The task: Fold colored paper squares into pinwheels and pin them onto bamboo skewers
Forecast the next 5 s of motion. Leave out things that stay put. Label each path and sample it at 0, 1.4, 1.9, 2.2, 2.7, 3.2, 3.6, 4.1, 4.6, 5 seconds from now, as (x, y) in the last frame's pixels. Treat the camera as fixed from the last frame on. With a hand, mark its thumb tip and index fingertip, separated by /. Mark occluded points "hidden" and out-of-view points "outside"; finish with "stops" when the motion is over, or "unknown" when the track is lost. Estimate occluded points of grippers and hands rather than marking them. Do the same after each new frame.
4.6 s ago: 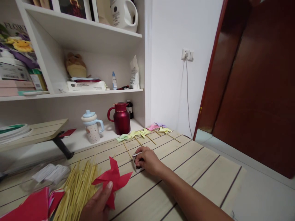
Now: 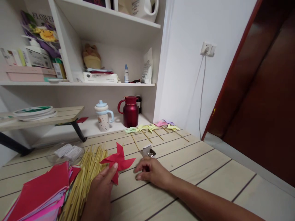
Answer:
right hand: (137, 180)/(136, 174) (137, 160)/(132, 167) unknown

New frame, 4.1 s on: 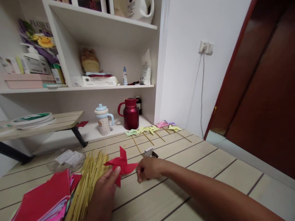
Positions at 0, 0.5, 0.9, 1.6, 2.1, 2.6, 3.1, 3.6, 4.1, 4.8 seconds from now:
metal thumbtack: (140, 182) (141, 184) (141, 184) (142, 188) (141, 187) (143, 186) hidden hidden hidden (146, 172)
left hand: (124, 165)/(125, 169) (124, 166)/(126, 170) (124, 167)/(125, 170) (123, 165)/(125, 171) (124, 164)/(125, 172) (122, 167)/(123, 175) (124, 167)/(121, 178) (124, 167)/(125, 173) unknown
right hand: (142, 183)/(141, 183) (139, 187)/(141, 176) (145, 177)/(142, 182) (146, 187)/(143, 186) (145, 192)/(141, 187) (145, 190)/(141, 187) (149, 188)/(142, 188) (150, 185)/(143, 187) (150, 185)/(145, 186) (146, 172)/(147, 172)

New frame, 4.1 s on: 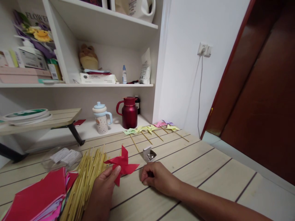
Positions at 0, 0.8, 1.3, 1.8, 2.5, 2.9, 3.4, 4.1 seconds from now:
red paper pinwheel: (122, 163) (122, 163) (121, 163) (124, 164) (129, 165) (130, 164) (129, 164) (126, 166)
metal thumbtack: hidden (144, 171) hidden hidden hidden hidden hidden (133, 174)
right hand: (148, 183)/(143, 185) (145, 170)/(146, 171) (132, 170)/(130, 171) (132, 169)/(132, 170) (132, 171)/(133, 173) (133, 171)/(133, 173) (134, 172)/(134, 174) (134, 176)/(134, 175)

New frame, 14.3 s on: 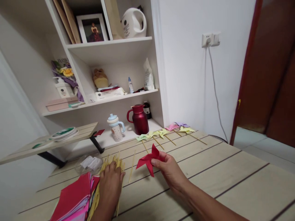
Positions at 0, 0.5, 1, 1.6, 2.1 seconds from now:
left hand: (121, 172)/(121, 172) (124, 176)/(124, 178) (119, 169)/(122, 172) (121, 174)/(122, 178) (123, 173)/(124, 176)

